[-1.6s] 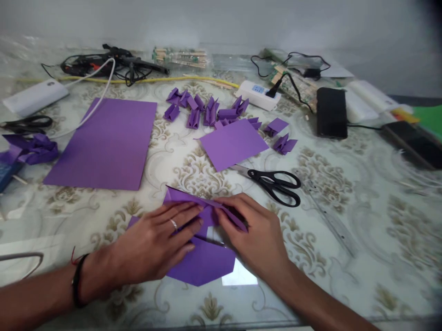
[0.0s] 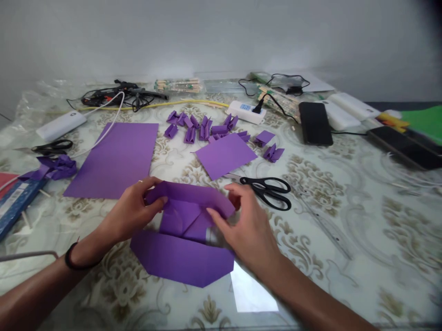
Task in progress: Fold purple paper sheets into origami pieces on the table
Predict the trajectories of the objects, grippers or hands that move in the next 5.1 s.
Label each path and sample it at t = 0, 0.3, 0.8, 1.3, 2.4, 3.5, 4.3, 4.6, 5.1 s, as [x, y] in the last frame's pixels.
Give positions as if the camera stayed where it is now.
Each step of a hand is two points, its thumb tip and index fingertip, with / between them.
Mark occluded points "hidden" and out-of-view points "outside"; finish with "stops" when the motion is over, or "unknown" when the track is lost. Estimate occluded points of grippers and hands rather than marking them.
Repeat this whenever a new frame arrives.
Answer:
partly folded purple origami paper: [184, 232] [179, 231] [175, 229] [177, 232] [183, 233] [181, 217] [183, 228] [186, 227] [188, 234]
left hand: [167, 197]/[166, 193] [172, 195]/[165, 196] [161, 201]/[155, 207] [160, 195]/[160, 207] [167, 199]/[160, 205] [159, 190]/[163, 185] [139, 233]/[167, 208] [162, 225]/[170, 215] [161, 239]/[182, 223]
right hand: [216, 205]/[221, 190] [193, 254]/[177, 239] [194, 253]/[176, 232] [189, 246]/[173, 225] [213, 203]/[211, 211] [210, 199]/[204, 190] [226, 207]/[203, 201] [213, 224]/[201, 201] [216, 226]/[194, 217]

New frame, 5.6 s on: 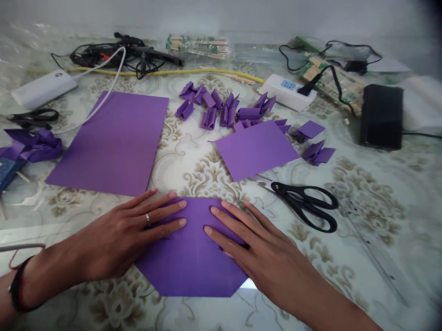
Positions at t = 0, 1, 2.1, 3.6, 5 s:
partly folded purple origami paper: [195, 246] [200, 246] [203, 245] [201, 245] [186, 257]
left hand: [141, 235]/[187, 224] [180, 266]/[205, 231] [176, 263]/[201, 235] [195, 262]/[229, 238] [168, 270]/[208, 253]
right hand: [233, 244]/[203, 228] [222, 252]/[204, 229] [244, 255]/[217, 238] [240, 237]/[222, 210] [238, 227]/[212, 220]

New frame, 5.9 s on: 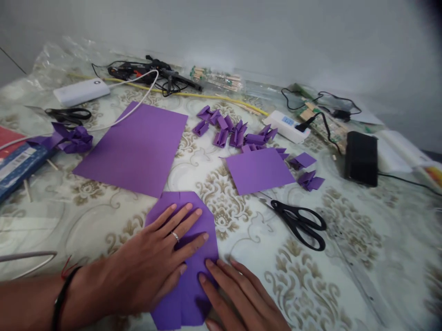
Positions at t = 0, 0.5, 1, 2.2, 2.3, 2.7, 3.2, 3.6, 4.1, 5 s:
left hand: [180, 260]/[207, 238] [186, 270]/[210, 230] [185, 269]/[212, 232] [186, 272]/[211, 233] [186, 274]/[209, 234] [194, 278]/[207, 236] [189, 273]/[205, 236] [190, 270]/[215, 237] [187, 260]/[214, 246] [195, 259]/[196, 258]
right hand: [213, 305]/[202, 279] [219, 260]/[205, 243] [217, 236]/[209, 213] [200, 209]/[194, 192] [198, 208]/[194, 191] [191, 215]/[182, 197] [197, 225]/[190, 204] [218, 227]/[208, 209] [215, 291]/[207, 271] [215, 266]/[214, 278]

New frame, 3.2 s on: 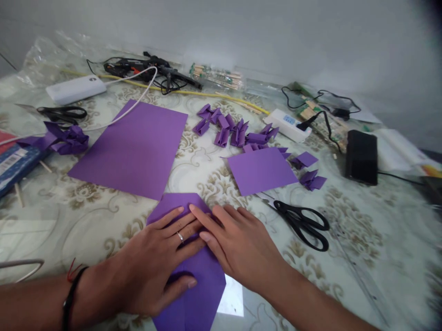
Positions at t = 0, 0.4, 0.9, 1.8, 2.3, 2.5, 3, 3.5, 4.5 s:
partly folded purple origami paper: [185, 262] [184, 263] [183, 263] [183, 256] [182, 254] [182, 254] [186, 255] [185, 254] [181, 252]
left hand: [192, 278]/[208, 240] [193, 275]/[218, 240] [190, 265]/[218, 250] [199, 265]/[200, 264] [201, 268]/[216, 269] [203, 275]/[219, 273] [199, 282]/[214, 297] [198, 269]/[200, 286] [192, 255]/[211, 252]
right hand: [200, 229]/[192, 206] [222, 230]/[211, 212] [221, 299]/[211, 276] [219, 271]/[218, 283] [215, 267]/[221, 277] [221, 265]/[225, 275] [231, 288]/[225, 291] [223, 279]/[223, 285] [220, 272]/[222, 271]

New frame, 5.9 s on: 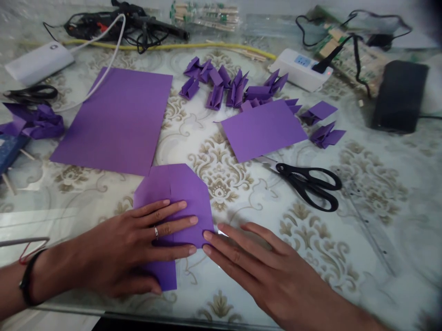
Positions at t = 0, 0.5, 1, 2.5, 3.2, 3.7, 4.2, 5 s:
partly folded purple origami paper: [173, 221] [173, 221] [173, 224] [171, 229] [167, 230] [171, 225] [177, 219] [173, 221]
left hand: [160, 282]/[196, 250] [158, 266]/[191, 244] [173, 266]/[192, 248] [176, 234]/[179, 231] [165, 216]/[183, 210] [166, 216]/[188, 210] [159, 225]/[187, 208] [175, 236]/[192, 205]
right hand: [237, 272]/[206, 248] [232, 282]/[206, 257] [222, 206]/[206, 193] [195, 197]/[190, 170] [204, 209]/[193, 202] [217, 223]/[193, 209] [212, 224]/[192, 212] [198, 246]/[194, 209]

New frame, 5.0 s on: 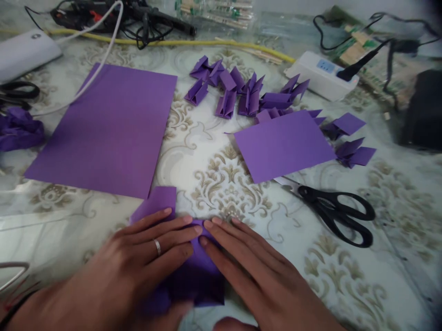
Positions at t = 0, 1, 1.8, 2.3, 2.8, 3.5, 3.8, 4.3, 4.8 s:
partly folded purple origami paper: [176, 262] [172, 270] [180, 265] [171, 286] [166, 318] [203, 309] outside outside outside
left hand: [179, 283]/[201, 243] [170, 304]/[199, 279] [158, 291]/[188, 260] [169, 321]/[212, 289] [170, 312]/[192, 291] [186, 235]/[193, 234] [170, 268]/[202, 288] [186, 292]/[190, 267] [189, 283]/[180, 291]
right hand: [211, 304]/[201, 242] [207, 279]/[199, 242] [223, 306]/[203, 279] [211, 235]/[200, 206] [199, 267]/[193, 247] [219, 235]/[214, 240] [239, 330]/[206, 279] [205, 291]/[206, 302] [194, 291]/[191, 306]

